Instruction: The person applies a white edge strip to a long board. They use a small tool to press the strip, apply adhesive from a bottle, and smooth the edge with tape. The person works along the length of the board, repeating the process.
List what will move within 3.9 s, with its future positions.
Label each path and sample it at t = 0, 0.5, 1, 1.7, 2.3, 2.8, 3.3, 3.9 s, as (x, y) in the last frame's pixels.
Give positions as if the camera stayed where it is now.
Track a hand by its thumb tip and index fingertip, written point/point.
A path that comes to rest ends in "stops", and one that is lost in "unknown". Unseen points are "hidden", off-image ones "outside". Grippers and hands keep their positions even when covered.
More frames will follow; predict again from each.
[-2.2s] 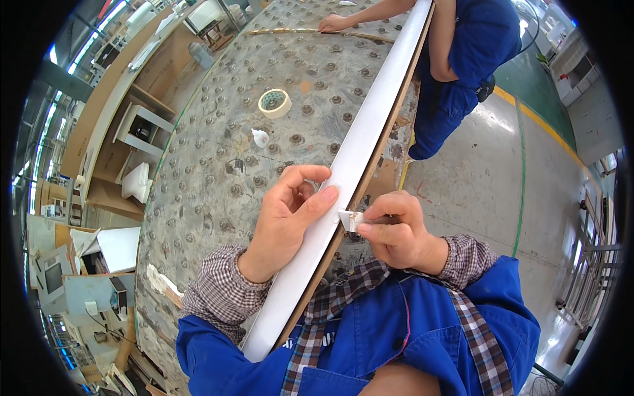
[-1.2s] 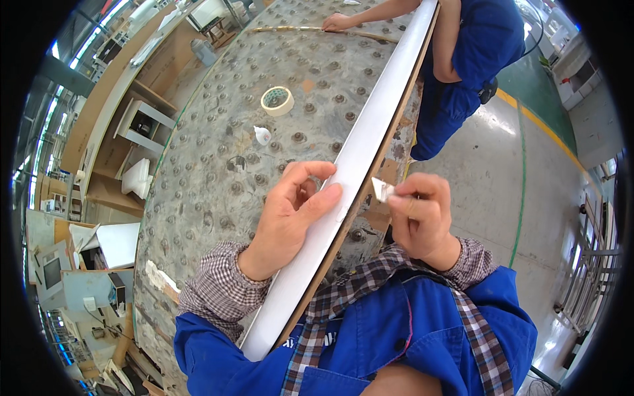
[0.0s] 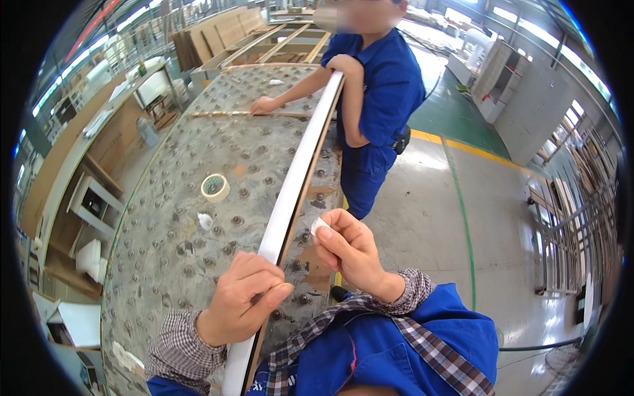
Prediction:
small blade with white wrapped handle: (320, 228) (312, 254) (315, 259) (314, 262) (310, 271) (300, 262) (307, 227) (257, 209)
long board with white edge strip: (273, 247) (265, 267) (265, 277) (266, 268) (264, 271) (267, 274) (268, 263) (233, 295)
left hand: (291, 291)/(280, 293) (258, 316)/(258, 306) (262, 322)/(240, 318) (264, 309)/(247, 303) (264, 319)/(244, 312) (256, 301)/(238, 304) (274, 282)/(261, 271) (246, 308)/(205, 310)
right hand: (324, 227)/(318, 226) (304, 263)/(303, 241) (305, 270)/(304, 246) (307, 272)/(307, 249) (301, 283)/(305, 261) (298, 276)/(301, 254) (298, 241)/(300, 215) (259, 228)/(241, 208)

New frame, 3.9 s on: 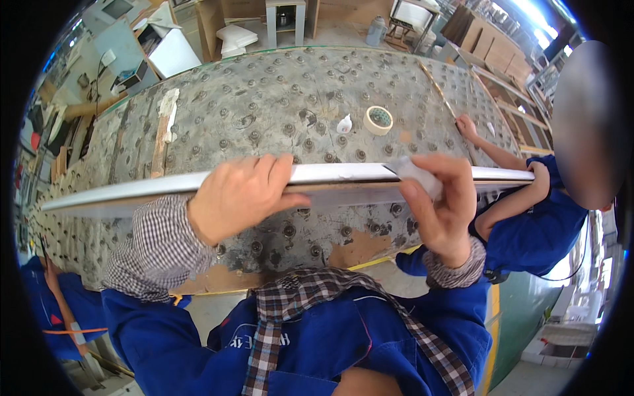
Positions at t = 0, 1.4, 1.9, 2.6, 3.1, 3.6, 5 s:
small blade with white wrapped handle: (414, 176) (340, 149) (345, 146) (346, 150) (364, 110) (362, 108) (358, 138)
long board with white edge strip: (307, 184) (309, 167) (311, 165) (311, 167) (315, 169) (307, 170) (308, 167)
left hand: (299, 202)/(279, 162) (306, 175)/(273, 150) (305, 174)/(272, 150) (304, 176)/(273, 151) (324, 182)/(282, 161) (318, 172)/(310, 157) (308, 167)/(306, 151)
right hand: (396, 185)/(409, 160) (360, 142)/(351, 137) (370, 141)/(364, 137) (365, 146)/(357, 142) (360, 115)/(350, 103) (357, 114)/(349, 102) (357, 148)/(345, 141)

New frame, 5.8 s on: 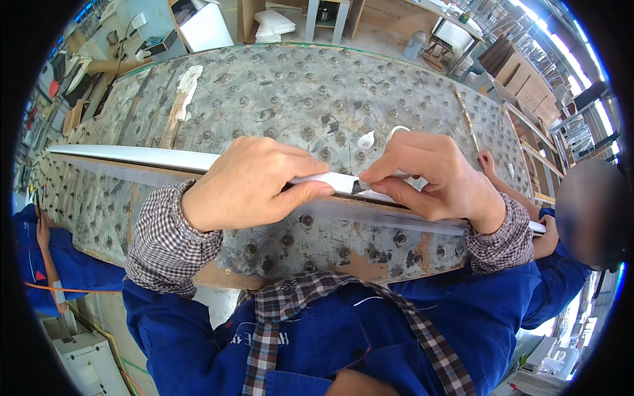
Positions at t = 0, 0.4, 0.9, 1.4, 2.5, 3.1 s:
small blade with white wrapped handle: (376, 182) (380, 190) (376, 186) (399, 187) (410, 146) (412, 144)
long board with white edge strip: (317, 194) (318, 193) (319, 193) (332, 186) (313, 187) (309, 187)
left hand: (320, 193)/(318, 174) (320, 192)/(318, 173) (321, 191)/(319, 172) (348, 228)/(340, 211) (328, 205)/(339, 193) (335, 243)/(322, 240)
right hand: (380, 186)/(370, 179) (391, 188)/(384, 184) (384, 189)/(378, 181) (399, 186)/(391, 183) (401, 155)/(399, 144) (403, 153)/(400, 140)

